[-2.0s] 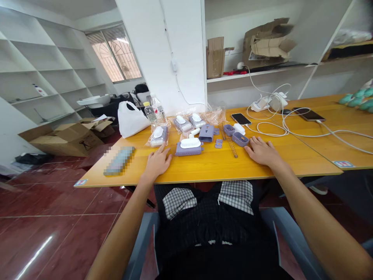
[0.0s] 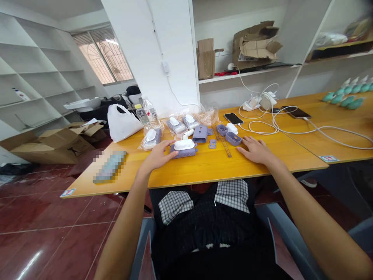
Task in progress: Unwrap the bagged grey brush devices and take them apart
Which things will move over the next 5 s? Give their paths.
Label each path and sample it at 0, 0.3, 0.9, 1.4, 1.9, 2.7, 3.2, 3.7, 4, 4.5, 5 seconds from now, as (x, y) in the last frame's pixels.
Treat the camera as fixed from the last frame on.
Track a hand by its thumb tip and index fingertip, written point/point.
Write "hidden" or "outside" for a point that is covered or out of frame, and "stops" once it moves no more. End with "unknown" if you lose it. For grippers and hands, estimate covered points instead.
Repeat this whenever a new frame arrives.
purple brush housing: (183, 152) (184, 153) (195, 165) (194, 165) (194, 162) (194, 164) (196, 166) stops
white oval brush head: (184, 145) (184, 147) (196, 158) (196, 158) (195, 154) (197, 157) (197, 158) (199, 156) stops
left hand: (178, 151)/(176, 142) (181, 160)/(178, 143) (190, 174)/(191, 154) (191, 174)/(189, 156) (190, 167)/(189, 150) (190, 172)/(190, 151) (188, 163)/(190, 156) (189, 163)/(189, 156) (190, 168)/(190, 155) (192, 173)/(191, 155) (192, 174)/(192, 156)
right hand: (237, 147)/(239, 140) (241, 141)/(240, 131) (200, 162)/(197, 151) (203, 162)/(197, 148) (203, 158)/(198, 149) (207, 164)/(199, 150) (202, 165)/(198, 151) (201, 170)/(198, 150) (201, 169)/(198, 151) (201, 163)/(199, 152) (202, 162)/(200, 155)

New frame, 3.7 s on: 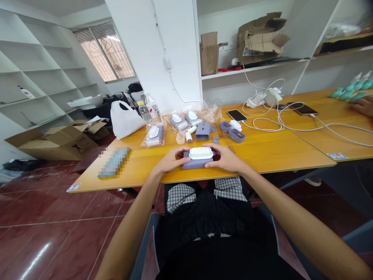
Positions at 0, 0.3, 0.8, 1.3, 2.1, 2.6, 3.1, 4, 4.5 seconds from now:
purple brush housing: (198, 162) (199, 160) (199, 161) (200, 161) (200, 160) (200, 160) (201, 159) (198, 151) (196, 147)
white oval brush head: (201, 153) (201, 153) (202, 154) (203, 154) (202, 153) (201, 153) (201, 151) (231, 132) (255, 134)
left hand: (192, 160)/(192, 152) (193, 165)/(193, 152) (195, 169)/(194, 152) (195, 170)/(194, 153) (195, 168)/(195, 151) (195, 167)/(195, 151) (196, 165)/(195, 148) (197, 162)/(195, 146) (201, 157)/(193, 143)
right hand: (204, 167)/(201, 147) (204, 165)/(201, 147) (204, 159)/(202, 149) (205, 159)/(202, 151) (207, 156)/(205, 150) (207, 153)/(207, 154) (209, 150)/(210, 153) (237, 133)/(238, 134) (256, 137)/(259, 139)

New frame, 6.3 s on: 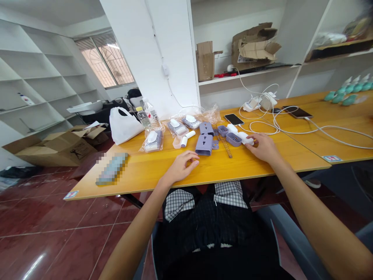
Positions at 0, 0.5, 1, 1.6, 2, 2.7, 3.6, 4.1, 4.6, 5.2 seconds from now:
purple device with white brush: (153, 140) (153, 140) (153, 140) (153, 140) (153, 140) (153, 140) (153, 143) (151, 159) (136, 170) (166, 171)
clear plastic bag: (153, 139) (153, 139) (153, 139) (153, 139) (153, 139) (153, 139) (153, 142) (153, 153) (144, 162) (181, 166)
left hand: (198, 161)/(200, 161) (190, 162)/(187, 151) unknown
right hand: (246, 144)/(246, 139) (240, 145)/(239, 148) (230, 162)/(234, 150) stops

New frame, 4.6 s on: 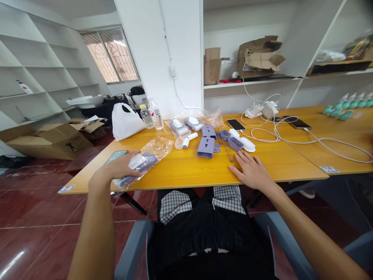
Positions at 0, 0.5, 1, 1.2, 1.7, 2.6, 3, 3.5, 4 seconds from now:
purple device with white brush: (136, 167) (169, 170) (212, 166) (213, 163) (208, 152) (197, 165) (197, 165) (198, 163) (199, 163)
clear plastic bag: (146, 159) (184, 166) (226, 162) (227, 159) (219, 151) (210, 161) (206, 162) (202, 164) (200, 164)
left hand: (141, 173)/(141, 153) (169, 184)/(178, 156) (210, 178)/(219, 157) (210, 173)/(218, 154) (206, 162)/(212, 145) (195, 181)/(198, 151) (193, 181)/(195, 152) (193, 177)/(197, 152) (194, 175)/(199, 151)
right hand: (231, 166)/(233, 156) (231, 167)/(233, 156) (234, 161)/(237, 145) (232, 158)/(234, 143) (224, 150)/(223, 141) (237, 144)/(235, 147) (228, 156)/(228, 157) (220, 163)/(219, 167) (215, 164)/(216, 169)

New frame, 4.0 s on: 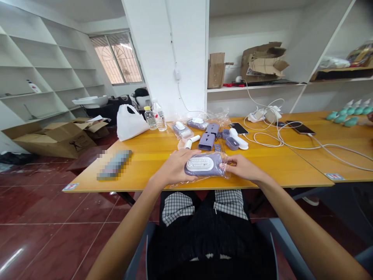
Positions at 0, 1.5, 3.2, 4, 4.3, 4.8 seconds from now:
purple device with white brush: (202, 165) (208, 164) (228, 157) (213, 157) stops
clear plastic bag: (203, 166) (202, 167) (173, 120) (197, 119) stops
clear plastic end cap: hidden hidden (210, 157) (197, 155) stops
left hand: (196, 178)/(202, 153) (196, 182)/(198, 158) (173, 127)/(168, 129) (191, 148)/(190, 142) (188, 154)/(190, 150) (178, 155)/(177, 146)
right hand: (218, 167)/(219, 172) (221, 165)/(220, 162) (239, 149)/(240, 152) (227, 152)/(228, 154) stops

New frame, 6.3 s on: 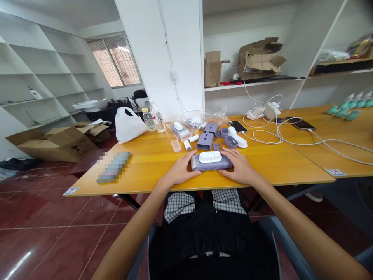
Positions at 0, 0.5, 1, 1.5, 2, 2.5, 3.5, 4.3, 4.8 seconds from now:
left hand: (200, 172)/(198, 151) (191, 170)/(193, 154) (190, 167)/(193, 157) (191, 170)/(195, 153) (196, 173)/(197, 156) (200, 175)/(198, 155) (198, 176)/(197, 157) (196, 174)/(194, 155) (194, 168)/(189, 152)
right hand: (220, 170)/(218, 152) (228, 169)/(227, 152) (229, 168)/(227, 156) (229, 168)/(227, 159) (225, 171)/(224, 152) stops

